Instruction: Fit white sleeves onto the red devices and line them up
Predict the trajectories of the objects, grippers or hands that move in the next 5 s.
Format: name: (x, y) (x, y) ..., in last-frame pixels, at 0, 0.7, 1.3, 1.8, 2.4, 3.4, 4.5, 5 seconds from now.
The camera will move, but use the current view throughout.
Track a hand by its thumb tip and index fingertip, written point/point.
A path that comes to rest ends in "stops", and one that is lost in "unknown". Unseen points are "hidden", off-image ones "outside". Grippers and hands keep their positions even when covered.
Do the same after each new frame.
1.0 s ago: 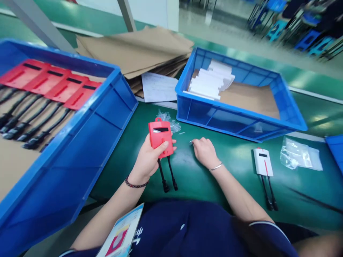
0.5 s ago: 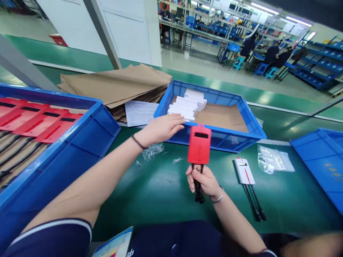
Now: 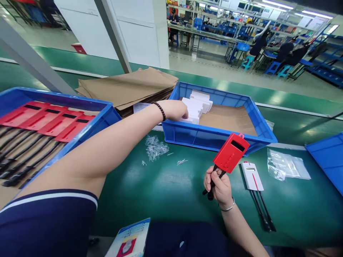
red device with two black cables: (232, 153) (242, 159) (222, 142) (213, 145) (212, 152) (228, 162) (165, 166) (165, 165)
plain white sleeve back half: (189, 116) (180, 109) (184, 167) (187, 166) (179, 165) (173, 187) (159, 173) (158, 171)
white sleeve front half with window and slot: hidden hidden hidden (188, 169) (179, 169) (199, 169) (199, 169) (208, 171)
left hand: (179, 119)/(184, 122) (173, 104)/(175, 102) (183, 159)/(188, 159) (180, 173)/(182, 164) (169, 168)/(172, 168) (160, 172)/(178, 170) (149, 159)/(169, 156) (167, 170)/(174, 161)
right hand: (212, 171)/(208, 173) (212, 171)/(207, 166) (190, 168)/(195, 155) (194, 164)/(195, 163) (192, 167)/(193, 168) (213, 182)/(217, 180) (181, 190)/(183, 176) (207, 171)/(206, 166)

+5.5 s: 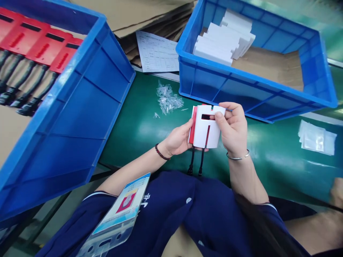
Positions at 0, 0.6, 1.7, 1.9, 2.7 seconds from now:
red device with two black cables: (193, 126) (204, 130) (206, 138) (195, 123) (194, 131)
plain white sleeve back half: (191, 126) hidden (203, 130) hidden hidden
white sleeve front half with window and slot: (208, 126) (204, 128) (208, 136) (198, 121) (199, 130)
left hand: (195, 118)/(209, 123) (207, 127)/(209, 122) (204, 138)/(202, 135) (194, 123)/(193, 123) (201, 132)/(199, 127)
right hand: (216, 112)/(219, 106) (213, 112)/(215, 110) (215, 115)/(212, 119) (210, 123)/(213, 119) (211, 117)/(222, 131)

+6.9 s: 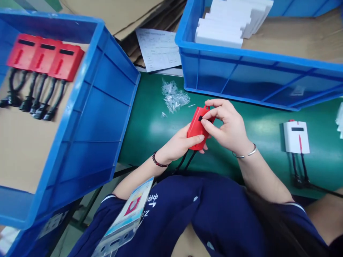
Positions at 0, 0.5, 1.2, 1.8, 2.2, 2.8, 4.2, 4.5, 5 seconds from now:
red device with two black cables: (198, 128) (201, 127) (201, 128) (199, 126) (194, 123) (170, 110) outside (283, 96) (245, 126)
plain white sleeve back half: (219, 36) (219, 36) (219, 36) (219, 36) (219, 36) (219, 36) (211, 100) (208, 111) (198, 127)
white sleeve front half with window and slot: hidden hidden hidden hidden hidden hidden hidden (215, 112) (197, 133)
left hand: (208, 136)/(207, 126) (212, 136)/(210, 125) (210, 134)/(207, 126) (210, 132)/(207, 124) (203, 128)/(202, 119) (174, 109)/(185, 106) (193, 86)/(183, 90) (193, 114)/(193, 116) (191, 126)/(188, 121)
right hand: (205, 120)/(204, 120) (206, 120)/(208, 122) (207, 119)/(207, 121) (204, 119)/(203, 121) (203, 110)/(209, 108) (201, 120)/(204, 117) (249, 98)/(239, 95) (230, 112)/(227, 114) (212, 141)/(210, 133)

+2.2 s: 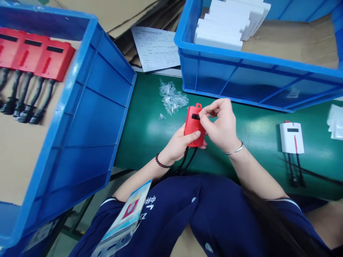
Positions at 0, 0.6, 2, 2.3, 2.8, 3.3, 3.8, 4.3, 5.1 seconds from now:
red device with two black cables: (195, 126) (171, 114) outside (284, 102) (245, 129) (228, 120) (171, 125) (171, 123) (168, 125)
plain white sleeve back half: (218, 37) (218, 37) (212, 103) (209, 114) (198, 129) (166, 140) (178, 141) (171, 134) (157, 129)
white sleeve front half with window and slot: hidden hidden hidden (221, 119) (199, 138) (188, 142) stops
left hand: (204, 132)/(203, 122) (175, 113)/(185, 110) (197, 91)/(185, 94) (194, 118)/(194, 119) (191, 129)/(188, 123) (150, 135)/(169, 126) (153, 128)/(183, 118) (145, 122)/(180, 111) (158, 119)/(172, 109)
right hand: (204, 113)/(210, 111) (201, 123)/(204, 120) (251, 104)/(240, 99) (231, 116)/(228, 117) (213, 145)/(210, 136) (220, 145)/(227, 150) (191, 146)/(192, 134) (190, 146)/(190, 135) (205, 123)/(206, 120)

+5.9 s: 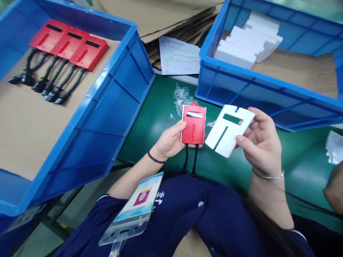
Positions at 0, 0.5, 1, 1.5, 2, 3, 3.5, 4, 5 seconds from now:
red device with two black cables: (193, 124) (213, 132) (213, 132) (219, 131) (208, 126) (203, 118) (202, 121) (197, 123) (244, 127)
plain white sleeve back half: (183, 124) (199, 129) (205, 129) (211, 128) (211, 125) (209, 119) (215, 125) (210, 127) (243, 123)
white sleeve front half with window and slot: (229, 130) (221, 131) (221, 129) (227, 130) (219, 124) (216, 120) (220, 129) (209, 127) (249, 129)
left hand: (188, 122)/(197, 119) (200, 118)/(219, 123) (214, 130)/(216, 122) (216, 137)/(214, 133) (207, 124)/(209, 122) (206, 128)/(203, 123) (208, 137)/(205, 130) (201, 133)/(200, 127) (222, 142)/(225, 133)
right hand: (233, 136)/(246, 107) (224, 123)/(229, 113) (226, 117)/(226, 111) (234, 120)/(229, 109) (224, 122)/(222, 125) (213, 139)/(215, 141) (217, 134)/(217, 133) (209, 145)/(217, 127) (255, 133)/(252, 118)

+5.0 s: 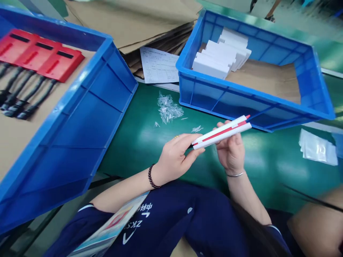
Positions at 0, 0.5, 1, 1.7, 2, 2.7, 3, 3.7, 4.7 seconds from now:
red device with two black cables: (221, 133) (213, 145) (206, 150) (202, 139) (205, 139) (196, 144) (190, 138) (208, 124) (214, 122)
plain white sleeve back half: (220, 129) (213, 143) (200, 144) (195, 136) (200, 138) (189, 141) (183, 138) (188, 126) (185, 127)
white sleeve front half with window and slot: (222, 136) (213, 149) (200, 155) (201, 146) (208, 143) (200, 146) (199, 143) (226, 152) (226, 152)
left hand: (201, 149)/(203, 141) (192, 149)/(197, 145) (182, 149)/(187, 140) (183, 154)/(180, 145) (197, 166)/(192, 137) (190, 157)/(191, 137) (186, 147)/(190, 136) (195, 140)/(188, 120) (189, 138)/(186, 125)
right hand: (231, 138)/(228, 124) (216, 150)/(223, 141) (202, 153)/(213, 137) (191, 163)/(226, 124) (192, 154)/(214, 117) (189, 153)/(199, 121) (189, 149)/(203, 121) (204, 146)/(201, 156) (207, 149)/(206, 152)

